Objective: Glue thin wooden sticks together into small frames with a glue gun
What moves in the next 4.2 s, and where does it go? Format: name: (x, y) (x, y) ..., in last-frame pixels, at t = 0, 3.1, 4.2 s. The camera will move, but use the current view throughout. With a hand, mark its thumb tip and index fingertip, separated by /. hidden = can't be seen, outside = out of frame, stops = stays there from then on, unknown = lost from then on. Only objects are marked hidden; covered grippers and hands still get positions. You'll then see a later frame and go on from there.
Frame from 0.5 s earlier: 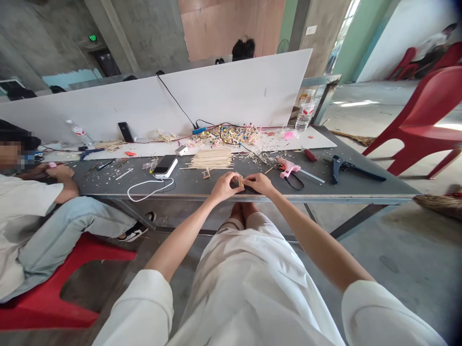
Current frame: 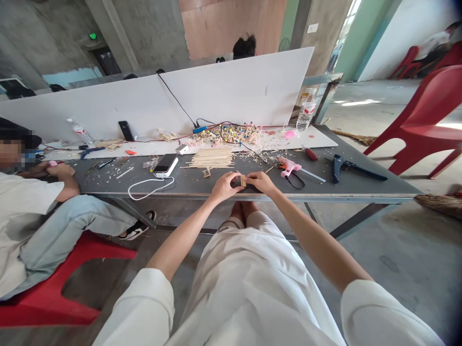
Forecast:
pink hot glue gun: (290, 166) (287, 160) (268, 169)
small panel of glued wooden sticks: (243, 181) (239, 177) (257, 173)
left hand: (243, 188)/(242, 176) (242, 180)/(237, 176) (259, 179)/(259, 171)
right hand: (244, 179)/(245, 183) (290, 169)/(296, 163) (272, 177)/(280, 174)

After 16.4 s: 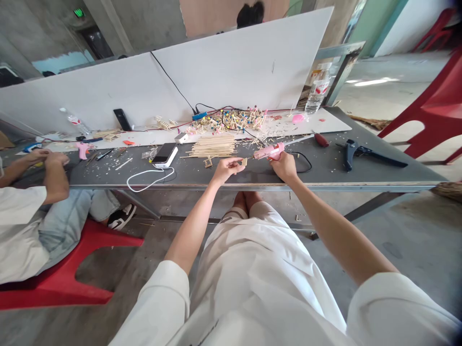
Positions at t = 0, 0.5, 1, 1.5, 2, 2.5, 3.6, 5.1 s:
pink hot glue gun: (271, 152) (270, 152) (271, 151) (271, 152) (278, 148) (285, 144) (279, 150) (279, 154)
right hand: (271, 162)/(274, 160) (272, 162)/(274, 161) (272, 162)/(274, 160) (271, 161)/(273, 160) (272, 157)/(277, 158) (283, 153)/(284, 155) (287, 158)/(286, 153) (256, 171)/(254, 166)

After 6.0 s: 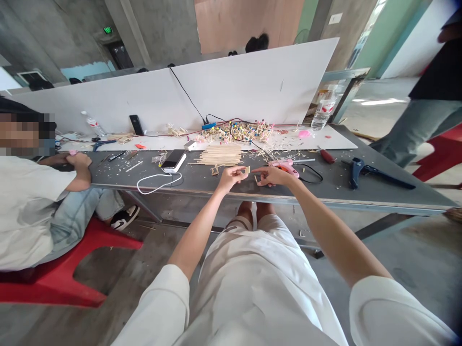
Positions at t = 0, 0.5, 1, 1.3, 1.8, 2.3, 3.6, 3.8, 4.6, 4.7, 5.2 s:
left hand: (248, 175)/(247, 169) (248, 175)/(247, 169) (250, 176)/(248, 170) (252, 179)/(250, 172) stops
right hand: (258, 186)/(252, 177) (256, 184)/(257, 177) (256, 181)/(257, 175) (261, 176)/(260, 170) (258, 180)/(258, 172) stops

